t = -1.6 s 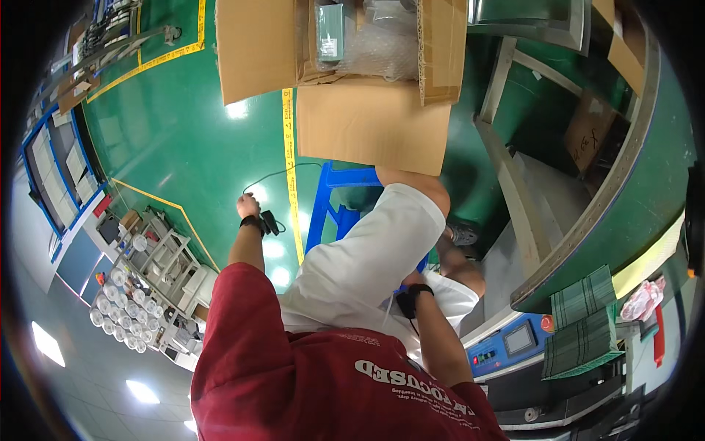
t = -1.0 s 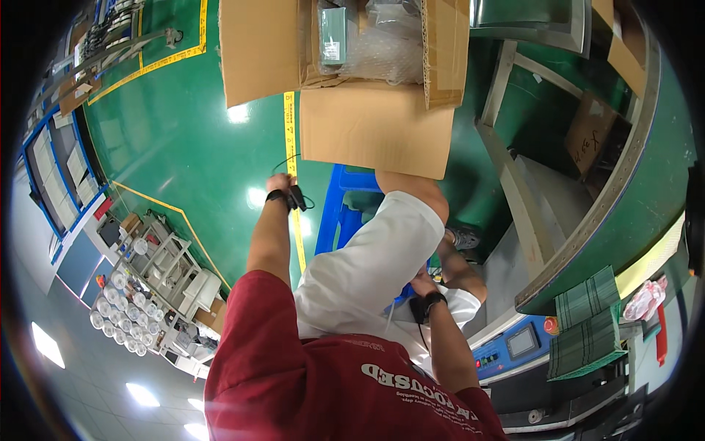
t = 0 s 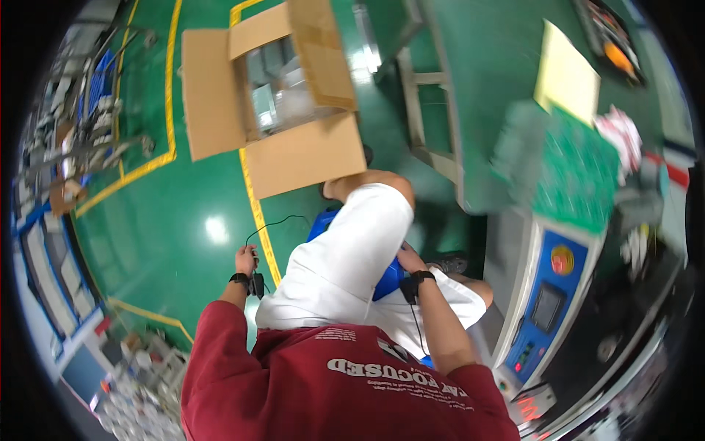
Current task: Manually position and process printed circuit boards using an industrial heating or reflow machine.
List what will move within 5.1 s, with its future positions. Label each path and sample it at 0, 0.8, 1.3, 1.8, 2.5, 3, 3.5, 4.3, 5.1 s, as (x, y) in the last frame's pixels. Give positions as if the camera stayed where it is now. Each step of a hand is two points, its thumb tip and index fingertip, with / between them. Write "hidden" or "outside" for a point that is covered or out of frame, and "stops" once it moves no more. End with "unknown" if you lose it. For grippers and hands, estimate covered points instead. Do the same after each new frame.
blue plastic stool: (358, 254) (428, 352) hidden hidden hidden hidden hidden hidden hidden
green circuit board panel: hidden hidden hidden hidden (349, 390) (350, 421) outside stops
left hand: (251, 246)/(256, 247) (393, 249)/(407, 241) (483, 302)/(492, 290) (453, 275)/(451, 272) (458, 274)/(456, 270) (453, 274)/(452, 271) (453, 274)/(453, 272) (447, 273)/(448, 271) (446, 273)/(447, 270)
right hand: (391, 242)/(399, 240) (471, 340)/(471, 326) (475, 368)/(480, 358) (387, 406)/(386, 404) (340, 389)/(333, 385) (335, 427)/(331, 425) outside outside outside

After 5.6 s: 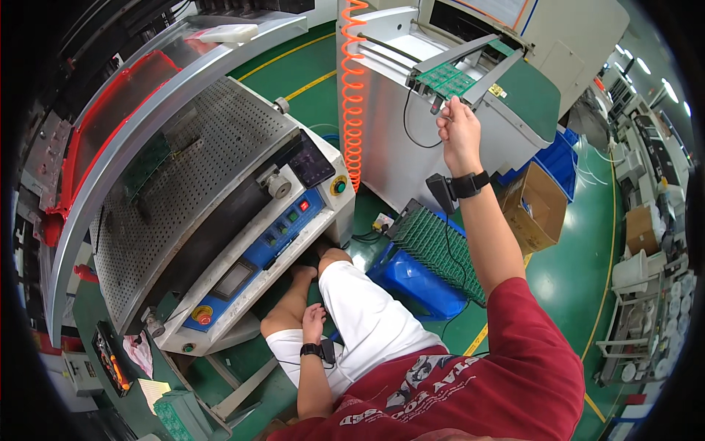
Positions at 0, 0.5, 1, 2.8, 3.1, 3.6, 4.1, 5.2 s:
green circuit board panel: (145, 163) hidden hidden hidden hidden (163, 153) (163, 140) (190, 216)
left hand: (319, 308)/(320, 304) (317, 306)/(319, 303) (315, 306)/(317, 301) (358, 299)/(348, 278) (277, 351)/(267, 338) (280, 361)/(271, 348) (202, 439)/(191, 432) outside/(186, 436)
right hand: (456, 98)/(446, 106) (545, 148)/(525, 150) (438, 181)/(409, 205) (414, 158)/(410, 167) (249, 210)/(247, 204) (183, 144)/(170, 106) (199, 134)/(166, 105) (262, 209)/(230, 173)

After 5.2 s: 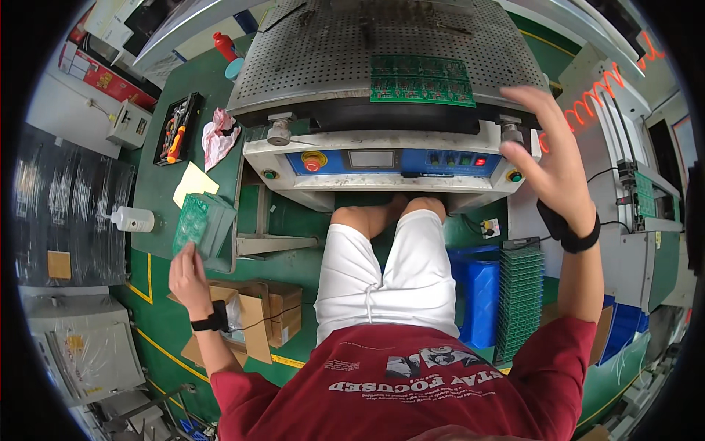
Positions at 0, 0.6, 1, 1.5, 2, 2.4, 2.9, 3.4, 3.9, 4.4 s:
green circuit board panel: (192, 224) (322, 134) (404, 78) (399, 1) (396, 5) (396, 8) (395, 9) (393, 12) (396, 8) (399, 9)
left hand: (191, 253)/(189, 244) (292, 172)/(306, 160) (387, 108)/(401, 90) outside outside outside outside outside/(359, 6) outside/(347, 0) (360, 4)/(348, 9)
right hand: (512, 147)/(512, 96) (477, 144)/(440, 146) (470, 97)/(467, 91) (445, 2)/(449, 10) (430, 16)/(461, 29) (426, 13)/(449, 21) outside outside (428, 7)/(437, 8) (420, 7)/(431, 2)

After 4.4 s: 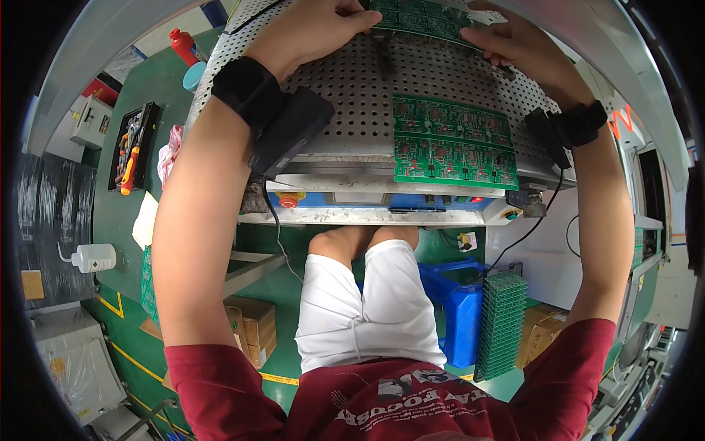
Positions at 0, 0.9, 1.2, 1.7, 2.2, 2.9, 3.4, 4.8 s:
green circuit board panel: (454, 142) (454, 142) (454, 142) (461, 141) (440, 254) (463, 337) (526, 319) (494, 362)
left hand: (374, 5)/(352, 9) (364, 18)/(338, 17) (349, 231)/(360, 208) (376, 168)/(395, 157) (383, 317)/(394, 302) (397, 389)/(406, 367) (429, 298)/(434, 291) (365, 256)/(367, 254)
right hand: (460, 26)/(465, 17) (531, 24)/(517, 19) (576, 259)/(558, 228) (479, 217)/(502, 210) (455, 294)/(450, 285) (450, 383)/(443, 363) (527, 340)/(520, 341) (495, 365)/(490, 368)

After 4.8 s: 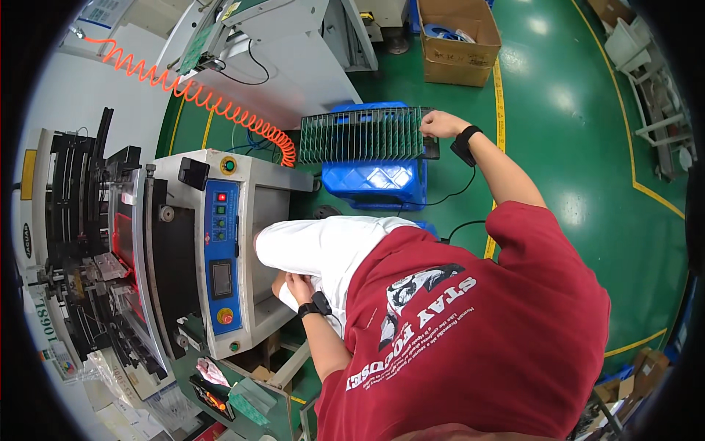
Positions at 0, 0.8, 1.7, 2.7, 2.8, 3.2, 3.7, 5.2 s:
green circuit board panel: hidden hidden hidden (189, 216) (190, 220) (226, 189) (169, 81) (212, 28)
left hand: (292, 268)/(294, 265) (299, 265)/(301, 261) (303, 266)/(307, 261) (309, 261)/(312, 258) (310, 261)/(313, 259) (310, 260)/(313, 257) (307, 260)/(310, 257) (269, 325)/(266, 321)
right hand: (422, 130)/(428, 136) (421, 120)/(434, 126) (307, 153)/(317, 147) (241, 218)/(242, 223) (241, 219)/(240, 223) (277, 172)/(279, 175) (204, 63)/(204, 66) (246, 17)/(243, 23)

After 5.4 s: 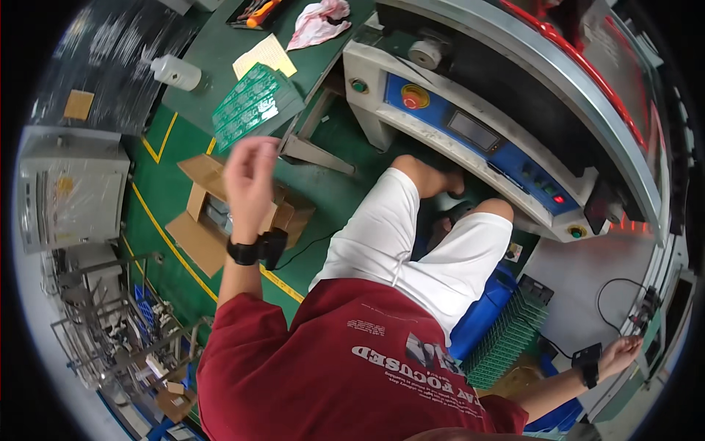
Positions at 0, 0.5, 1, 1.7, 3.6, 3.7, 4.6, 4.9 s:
green circuit board panel: hidden hidden hidden hidden (598, 55) (594, 41) (597, 34) (573, 101)
green circuit board panel: (245, 107) (244, 109) (353, 182) (451, 217) (437, 203) (437, 202) (433, 200) (435, 216)
left hand: (272, 149)/(274, 143) (214, 140)/(220, 147) (318, 186)/(325, 181) (418, 216)/(424, 221) (412, 209)/(419, 204) (411, 208)/(418, 204) (408, 207)/(415, 203) (406, 212)/(413, 211)
right hand: (639, 345)/(639, 342) (614, 348)/(622, 331) (490, 251)/(469, 228) (539, 256)/(541, 241) (620, 92)/(634, 63) (617, 82)/(633, 57) (617, 85)/(624, 43) (588, 159)/(616, 102)

